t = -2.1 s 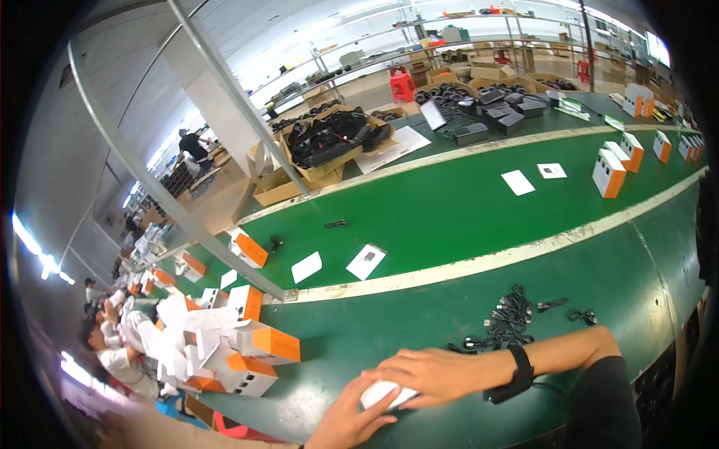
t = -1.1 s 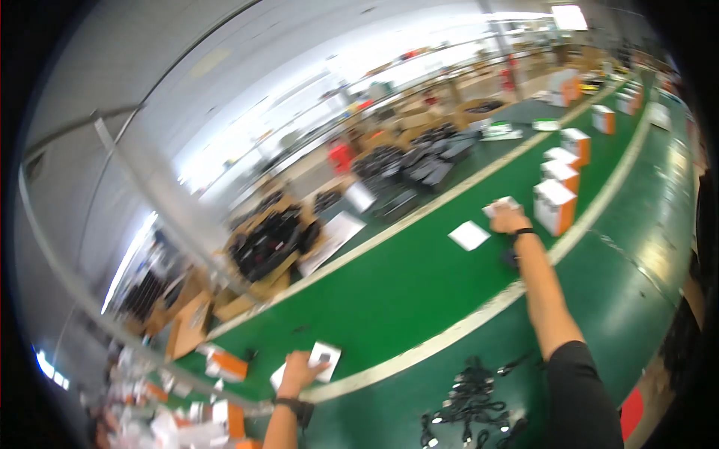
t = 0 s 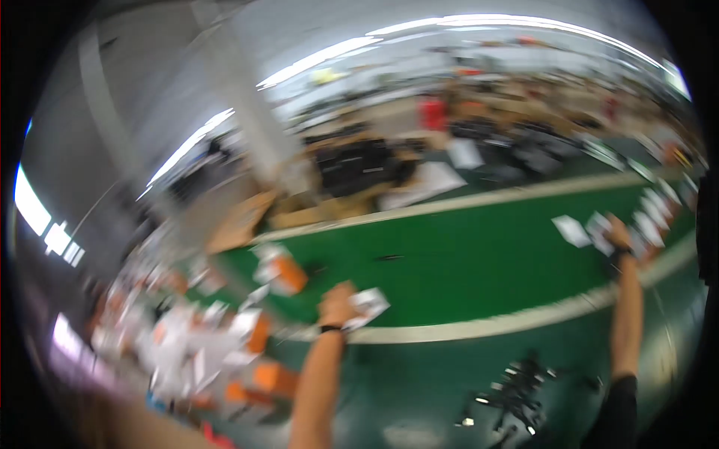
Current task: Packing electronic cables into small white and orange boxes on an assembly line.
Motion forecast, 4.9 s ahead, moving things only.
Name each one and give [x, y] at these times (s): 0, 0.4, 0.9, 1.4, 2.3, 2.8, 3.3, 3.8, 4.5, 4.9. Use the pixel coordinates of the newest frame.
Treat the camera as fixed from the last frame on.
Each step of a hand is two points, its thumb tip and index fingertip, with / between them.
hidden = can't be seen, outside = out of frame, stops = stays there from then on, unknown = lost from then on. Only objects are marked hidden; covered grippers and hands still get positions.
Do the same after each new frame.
white and orange box: [281, 271] [281, 271] [281, 271] [281, 271] [281, 271] [281, 271] [309, 270] [344, 328] [372, 441] [370, 435]
printed white leaflet: [367, 305] [354, 308] outside outside outside hidden hidden hidden hidden hidden
printed white leaflet: [601, 231] [553, 224] [573, 225] [324, 409] hidden hidden hidden hidden hidden hidden
plain white card: [571, 230] [568, 228] [571, 239] outside hidden hidden hidden hidden hidden hidden
coiled black cable: [389, 257] [389, 257] [389, 257] [389, 257] [389, 257] [389, 257] [440, 263] [484, 431] outside outside
left hand: [371, 314]/[357, 292] [356, 316]/[341, 301] outside outside outside outside [342, 300]/[287, 279] [369, 342]/[319, 312] [398, 437]/[340, 402] [381, 444]/[341, 408]
right hand: [609, 229]/[613, 211] [555, 231]/[563, 219] [574, 225]/[577, 205] [352, 411]/[355, 393] outside [452, 277]/[450, 262] [452, 264]/[451, 260] [483, 406]/[475, 397] outside/[394, 441] [407, 438]/[394, 427]

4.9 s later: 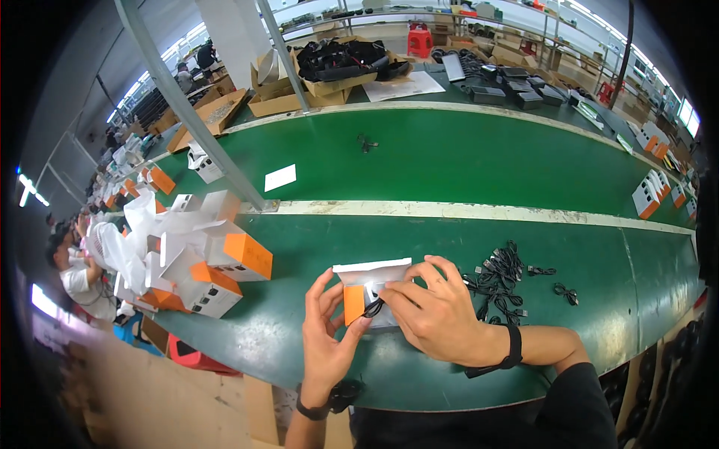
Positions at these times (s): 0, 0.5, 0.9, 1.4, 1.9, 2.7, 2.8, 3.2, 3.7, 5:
white and orange box: [368, 295] [368, 290] [380, 293] [410, 295] [415, 262] [620, 174] stops
white and orange box: [206, 163] [206, 163] [206, 163] [206, 163] [206, 163] [206, 163] [206, 163] [206, 163] [206, 163] [304, 143]
plain white card: [280, 177] [280, 177] [280, 177] [280, 177] [280, 177] [342, 172] [378, 228] [276, 413] hidden hidden
coiled black cable: [366, 143] [366, 143] [366, 143] [366, 143] [366, 143] [366, 143] [366, 143] [370, 156] [375, 173] [560, 193]
left hand: [372, 318]/[332, 271] [357, 310]/[332, 276] [372, 304]/[370, 275] [371, 339]/[380, 316] [344, 271]/[352, 240] [354, 188]/[341, 180] [388, 246]/[368, 236] [273, 411]/[275, 409] [288, 388]/[285, 390] [312, 155]/[271, 132]
right hand: [402, 309]/[390, 292] [401, 314]/[389, 288] [417, 325]/[415, 310] [408, 328]/[405, 310] [424, 292]/[425, 262] [492, 163]/[495, 151] [473, 160]/[479, 144] [416, 152]/[418, 136] [445, 159]/[438, 146] [551, 223]/[514, 159]

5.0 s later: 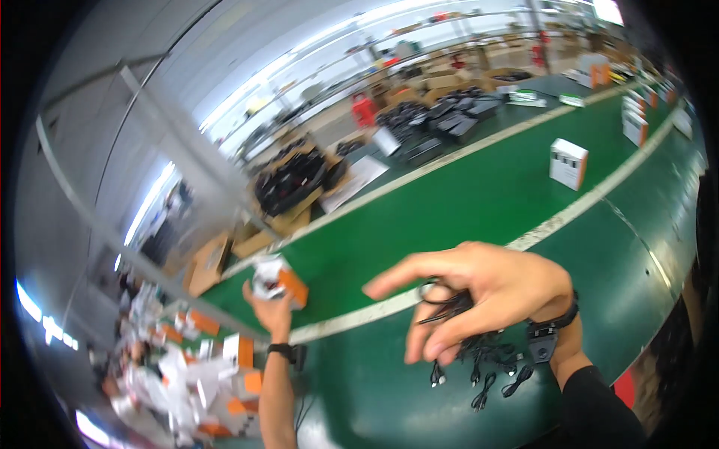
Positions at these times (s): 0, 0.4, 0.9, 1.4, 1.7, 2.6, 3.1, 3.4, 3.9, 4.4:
white and orange box: [279, 282] [341, 388] [334, 394] [338, 392] [344, 391] [352, 398] [358, 397] [361, 397] [363, 398] [380, 350]
coiled black cable: [445, 301] [366, 384] [340, 393] [346, 401] [354, 394] hidden hidden hidden hidden hidden
left hand: [286, 294]/[245, 287] [383, 397]/[301, 374] [373, 388]/[324, 359] [377, 407]/[326, 364] [357, 398]/[348, 370] [373, 401]/[354, 379] [378, 417]/[374, 398] [373, 422]/[379, 401] [375, 425]/[381, 402] [375, 389]/[368, 348]
right hand: [423, 352]/[378, 300] [381, 390]/[345, 348] [385, 393]/[372, 378] [374, 406]/[373, 397] [396, 407]/[396, 398] [418, 421]/[412, 402] [408, 397]/[405, 389] [409, 408]/[411, 403] [417, 410]/[412, 400] [414, 350]/[394, 323]

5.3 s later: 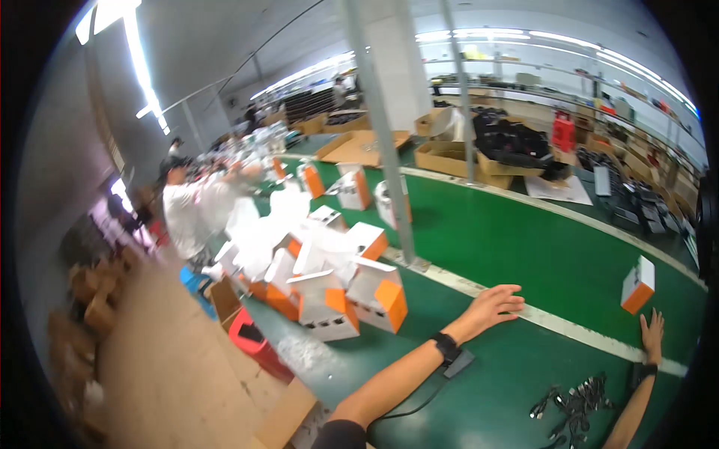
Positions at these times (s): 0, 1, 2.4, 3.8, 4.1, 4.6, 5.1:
white and orange box: [638, 285] [638, 285] [660, 294] [676, 300] stops
left hand: [516, 292]/[527, 289] [521, 321]/[526, 318] stops

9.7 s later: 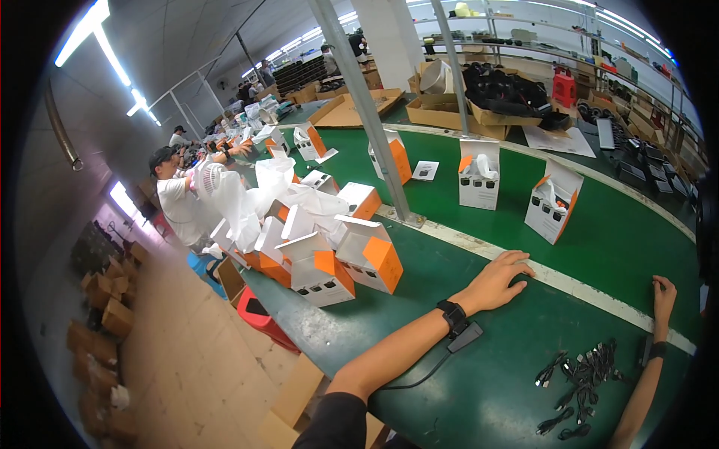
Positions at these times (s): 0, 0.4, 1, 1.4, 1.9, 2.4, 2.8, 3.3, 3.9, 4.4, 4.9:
white and orange box: [553, 203] [553, 203] [553, 203] [553, 203] [577, 224] [522, 306] [540, 299] [545, 288] [542, 289] [536, 294] [536, 294]
coiled black cable: hidden hidden hidden hidden hidden hidden [584, 363] [591, 343] [586, 339] [602, 355] [584, 332]
right hand: [661, 281]/[659, 277] [660, 282]/[658, 277] [656, 282]/[654, 278] [643, 277]/[645, 261] [600, 228]/[609, 208] [571, 320]/[595, 279] [583, 388]/[594, 358] [598, 341]/[602, 341] [589, 337]/[591, 324] [594, 363]/[608, 339] [591, 353]/[596, 336]

